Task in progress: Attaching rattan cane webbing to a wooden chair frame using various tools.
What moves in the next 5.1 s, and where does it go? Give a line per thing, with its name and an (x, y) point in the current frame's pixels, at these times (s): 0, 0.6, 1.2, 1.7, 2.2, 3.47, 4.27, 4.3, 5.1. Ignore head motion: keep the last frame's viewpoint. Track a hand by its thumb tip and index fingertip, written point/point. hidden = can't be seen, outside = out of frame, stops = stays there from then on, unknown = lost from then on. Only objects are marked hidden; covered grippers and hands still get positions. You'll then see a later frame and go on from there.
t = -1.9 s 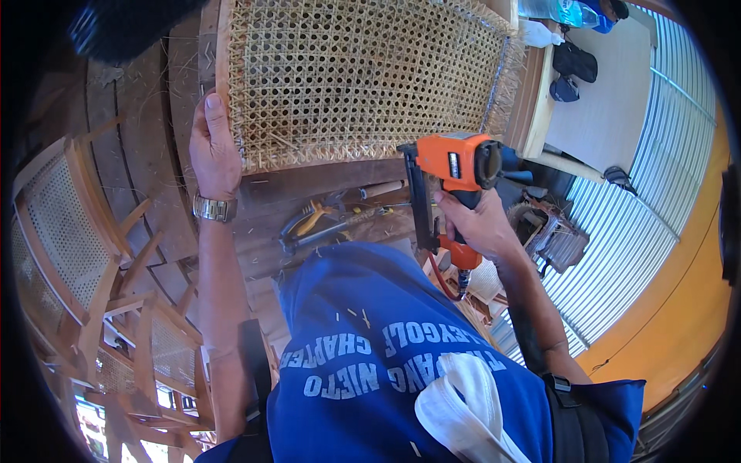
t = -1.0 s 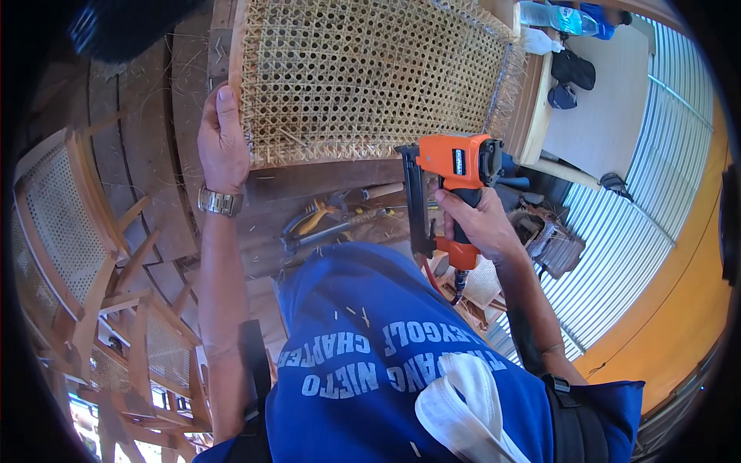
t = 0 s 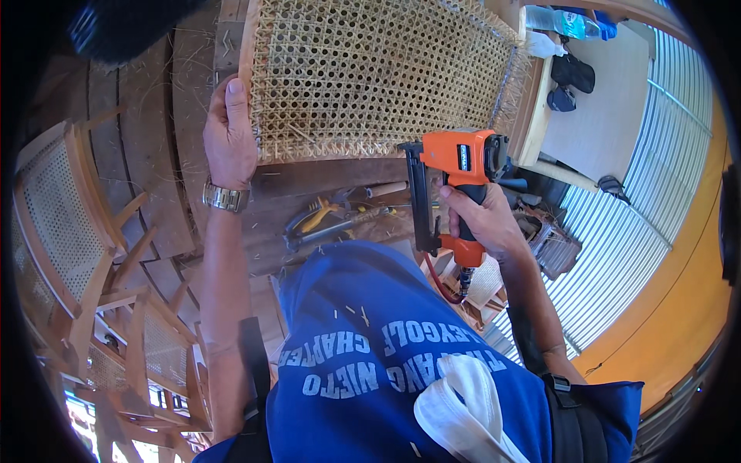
orange pneumatic staple gun: (459, 176) (460, 176) (452, 176) (460, 172) (438, 177) (439, 189) (431, 186) stops
right hand: (443, 190)/(439, 189) (444, 191)/(441, 192) (434, 192)/(431, 193) (441, 188)/(436, 191) (420, 195)/(419, 199) (416, 202)/(417, 200) (411, 200)/(408, 200) stops

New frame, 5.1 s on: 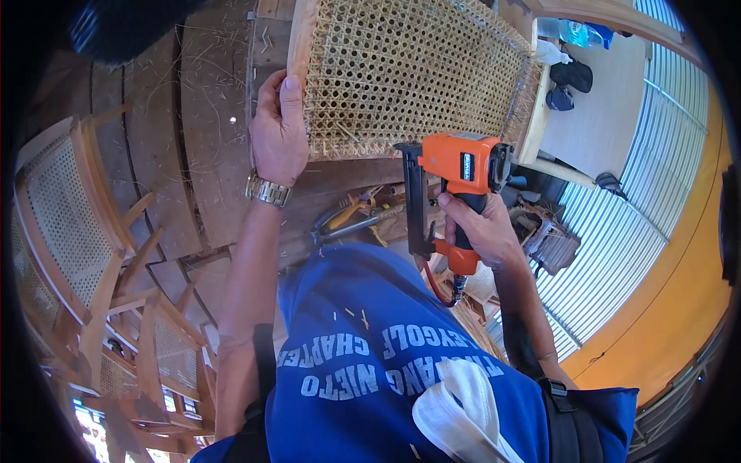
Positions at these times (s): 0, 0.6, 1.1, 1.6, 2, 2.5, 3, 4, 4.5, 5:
orange pneumatic staple gun: (460, 182) (447, 182) (448, 188) (438, 178) (434, 176) (435, 179) (418, 184) (409, 178) (404, 183) (400, 184)
right hand: (442, 197)/(437, 198) (426, 200)/(428, 204) (427, 204)/(424, 202) (424, 199)/(425, 203) (421, 199)/(419, 200) (418, 200)/(419, 205) (407, 203)/(410, 208) (404, 203)/(405, 205) (401, 204)/(396, 200) (390, 206)/(391, 206)

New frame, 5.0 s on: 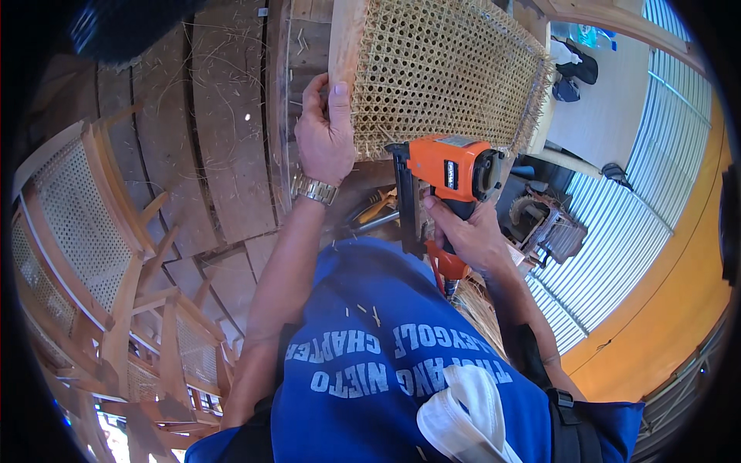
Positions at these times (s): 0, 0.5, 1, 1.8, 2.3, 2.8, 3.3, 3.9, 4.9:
orange pneumatic staple gun: (448, 186) (492, 235) (504, 218) (490, 182) (510, 191) (506, 200) stops
black and yellow screwdriver: hidden hidden hidden (447, 189) (447, 189) (447, 187) (480, 166) (489, 161) (481, 158)
right hand: (426, 202)/(425, 201) (473, 239)/(474, 228) (493, 221)/(498, 213) (464, 187)/(485, 168) (474, 197)/(487, 183) (451, 194)/(454, 187) (481, 177)/(483, 168) (492, 168)/(489, 156) (480, 166)/(479, 151)

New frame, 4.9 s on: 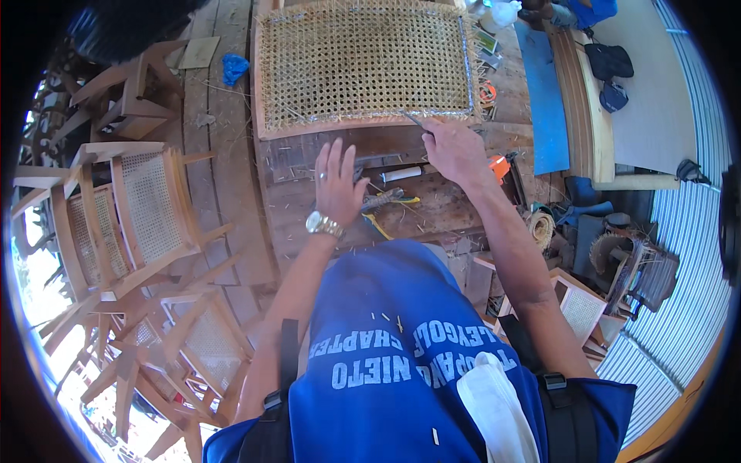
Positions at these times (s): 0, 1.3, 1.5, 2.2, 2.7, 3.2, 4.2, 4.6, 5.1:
black and yellow screwdriver: (421, 126) (418, 140) (422, 156) (449, 187) stops
orange and black handled pliers: (340, 189) (340, 189) (340, 189) (341, 190) (405, 166) (399, 159) (386, 143) (387, 144) (384, 165)
left hand: (364, 180)/(351, 148) (302, 240)/(281, 221) (298, 240)/(277, 222) (334, 197)/(325, 191) (413, 220)/(412, 193) (349, 208)/(343, 190) (331, 209)/(328, 199) (331, 218)/(326, 208) (350, 164)/(344, 152)
right hand: (428, 137)/(426, 125) (418, 151)/(422, 142) (425, 170)/(431, 161) (365, 213)/(365, 193) (399, 159)/(390, 157) (403, 141)/(379, 140) (398, 118)/(377, 123) (366, 148)/(372, 150) (375, 179)/(385, 176)

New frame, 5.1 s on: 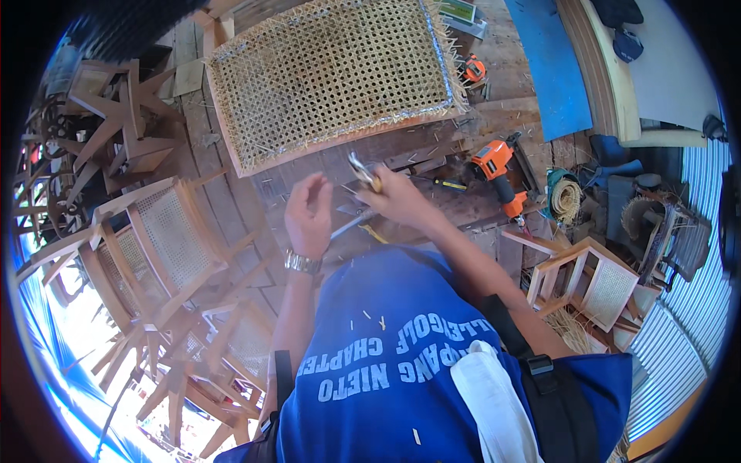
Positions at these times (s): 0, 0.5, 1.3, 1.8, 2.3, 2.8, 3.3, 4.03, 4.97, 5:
orange pneumatic staple gun: (500, 172) (499, 170) (469, 127) (432, 110) (416, 118) (490, 173) (506, 156) (501, 159) (505, 155) (509, 154)
orange and black handled pliers: (367, 177) (414, 227) stops
left hand: (328, 187)/(321, 175) (393, 134)/(387, 119) (384, 143)/(361, 104) (390, 141)/(372, 109) (391, 141)/(374, 107) (379, 128)/(350, 94) (354, 85)/(329, 64) (405, 93)/(373, 62) (271, 113)/(246, 113) (271, 114)/(247, 113)
right hand: (360, 193)/(373, 186) (488, 191)/(508, 172) (467, 149)/(475, 155) (436, 126)/(442, 133) (417, 138)/(432, 149) (489, 190)/(498, 190) (508, 183)/(525, 148) (495, 188)/(514, 155) (506, 178)/(518, 157) (511, 179)/(521, 161)

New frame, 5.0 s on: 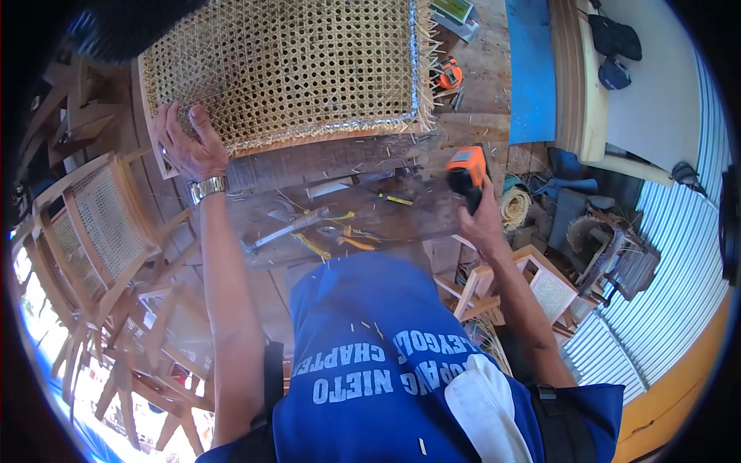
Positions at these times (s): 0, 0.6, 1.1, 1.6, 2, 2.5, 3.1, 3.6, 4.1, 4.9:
orange pneumatic staple gun: (468, 176) (451, 137) (447, 138) (488, 180) (462, 163) (468, 166) stops
metal shaft hammer: (285, 230) (285, 230) (285, 230) (285, 230) (285, 230) (285, 230) (445, 196) (440, 158) (438, 160) (421, 153)
left hand: (201, 106)/(175, 102) (192, 117)/(183, 106) (196, 116)/(185, 107) (197, 114)/(186, 109) (196, 110)/(186, 107) (148, 174)/(149, 168) (169, 187)/(170, 190) (174, 198)/(187, 204) (175, 194)/(187, 205) (176, 191)/(187, 203)
right hand: (465, 198)/(479, 181) (461, 177)/(462, 160) (457, 183)/(459, 168) (480, 198)/(491, 188) (455, 191)/(473, 163) (304, 227)/(301, 215) (432, 221)/(437, 219) (443, 184)/(446, 194) (436, 184)/(441, 192) (426, 180)/(436, 191)

